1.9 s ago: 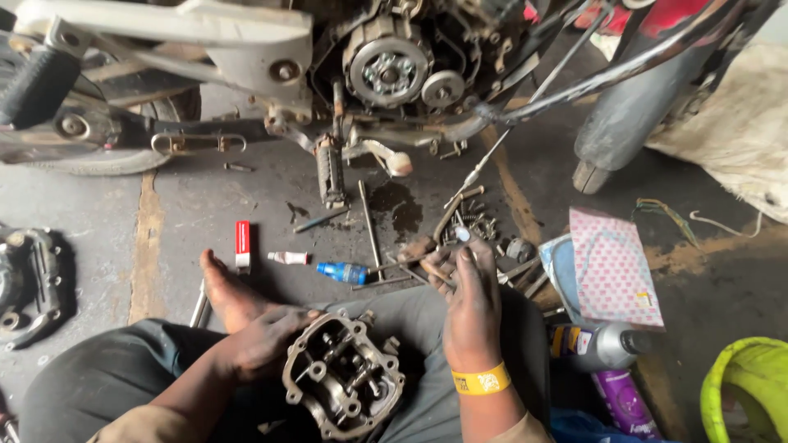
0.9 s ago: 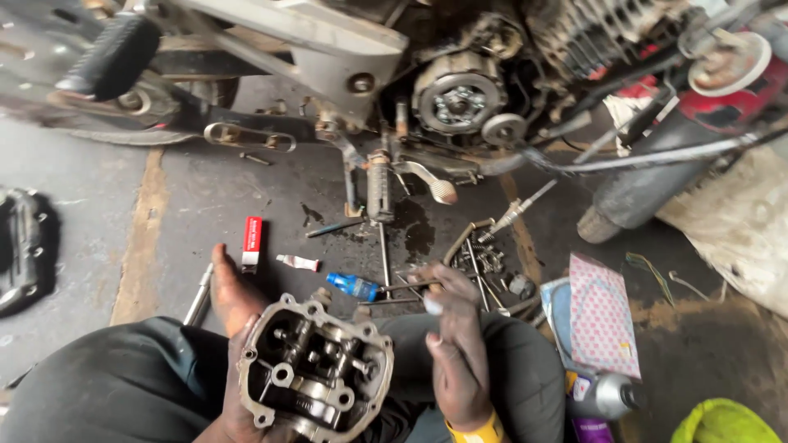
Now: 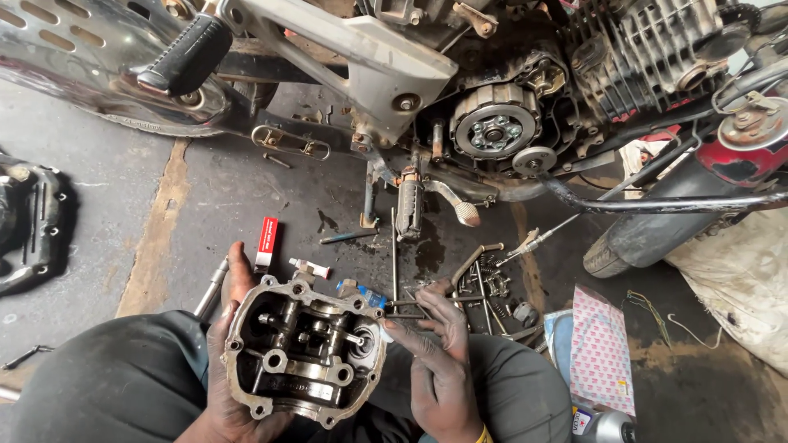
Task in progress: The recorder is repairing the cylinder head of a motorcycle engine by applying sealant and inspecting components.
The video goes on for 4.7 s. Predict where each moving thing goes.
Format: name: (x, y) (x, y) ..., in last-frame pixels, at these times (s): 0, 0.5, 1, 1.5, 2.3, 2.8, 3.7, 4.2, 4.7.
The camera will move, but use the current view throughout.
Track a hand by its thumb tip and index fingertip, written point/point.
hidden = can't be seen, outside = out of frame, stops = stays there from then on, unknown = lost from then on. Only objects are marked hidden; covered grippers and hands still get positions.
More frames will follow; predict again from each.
metal cylinder head cover with rocker arms: (305, 351) (298, 334) (294, 326) (305, 334) (297, 323) (282, 311) stops
left hand: (231, 292)/(251, 257) (213, 283)/(237, 251) (213, 286)/(239, 245) (242, 288)/(245, 249) (224, 289)/(250, 247) (205, 287)/(244, 250) (203, 289)/(242, 248) (202, 287)/(243, 251) (196, 288)/(239, 247)
right hand: (423, 354)/(387, 327) (423, 358)/(383, 333) (403, 372)/(368, 352) (408, 359)/(412, 306) (404, 365)/(396, 330) (366, 361)/(369, 339) (378, 386)/(384, 339) (369, 391)/(387, 344) (392, 372)/(391, 340)

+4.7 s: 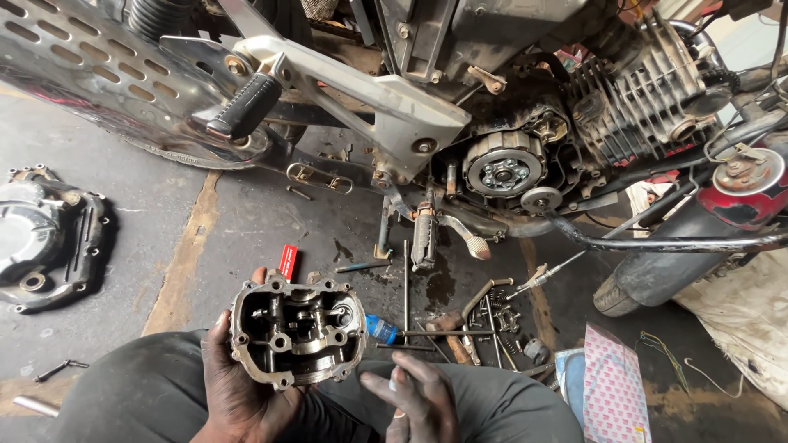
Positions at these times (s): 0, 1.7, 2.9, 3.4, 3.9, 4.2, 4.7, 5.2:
metal cylinder head cover with rocker arms: (299, 332) (362, 381) (285, 339) (285, 331) (277, 322) (279, 324) stops
left hand: (228, 310)/(266, 273) (516, 378)/(472, 312) (220, 303)/(258, 270) (216, 314)/(262, 282) (201, 310)/(253, 289) (206, 307)/(262, 287) (207, 303)/(265, 286) (214, 303)/(271, 286)

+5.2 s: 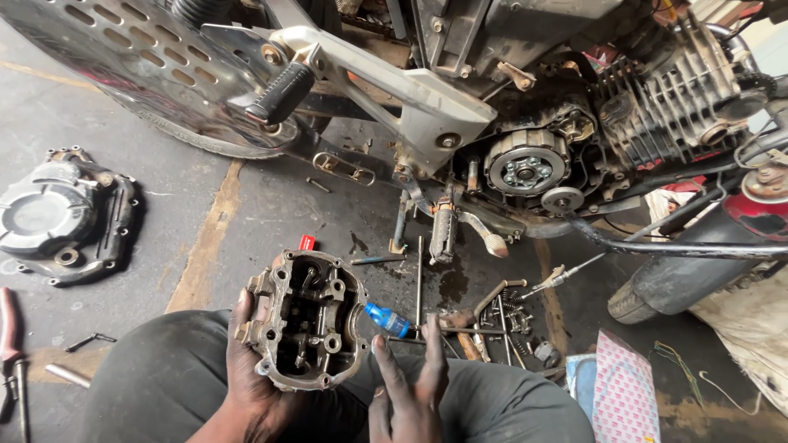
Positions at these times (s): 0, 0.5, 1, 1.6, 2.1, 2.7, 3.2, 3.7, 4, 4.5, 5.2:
metal cylinder head cover with rocker arms: (307, 320) (307, 321) (309, 321) (312, 322) (316, 331) (329, 343) (325, 338) (327, 343) (322, 342) (334, 345) (323, 338)
left hand: (243, 291)/(296, 278) (247, 294)/(296, 276) (246, 289)/(298, 280) (246, 290)/(292, 274) (260, 295)/(292, 271) (284, 294)/(283, 265) (277, 300)/(286, 268) (279, 293)/(287, 266) (277, 290)/(289, 266) (291, 293)/(286, 263) (277, 296)/(316, 286)
right hand: (385, 386)/(374, 349) (369, 381)/(362, 354) (398, 391)/(365, 358) (377, 398)/(364, 370) (384, 408)/(364, 381) (386, 414)/(345, 392) (383, 410)/(362, 404) (393, 408)/(367, 373) (399, 394)/(365, 378) (431, 378)/(386, 380) (418, 391)/(390, 377)

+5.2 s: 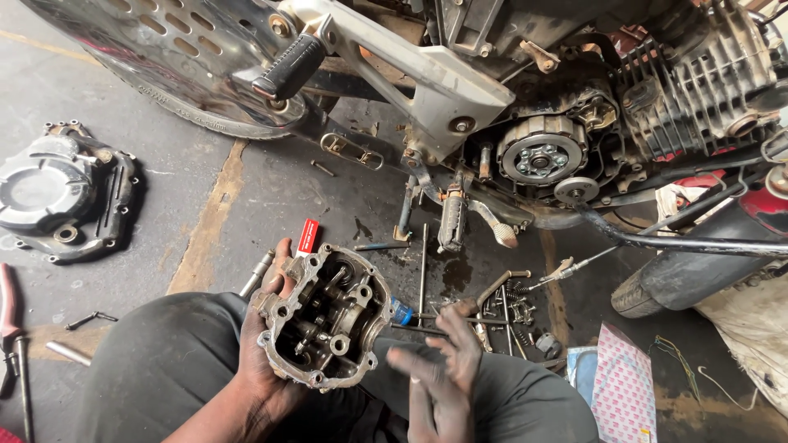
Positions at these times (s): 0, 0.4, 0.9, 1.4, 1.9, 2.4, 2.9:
metal cylinder head cover with rocker arms: (324, 316) (319, 318) (315, 316) (316, 317) (332, 336) (362, 373) (366, 369)
left hand: (276, 272)/(316, 263) (276, 272)/(319, 265) (273, 267)/(294, 246) (272, 277)/(300, 253) (296, 287)/(302, 259) (339, 323)/(379, 340) (335, 317)/(369, 334)
right hand: (419, 371)/(392, 357) (387, 373)/(373, 329) (413, 369)/(386, 334) (412, 368)/(390, 351) (425, 368)/(409, 351) (374, 404)/(368, 343) (358, 430)/(346, 386)

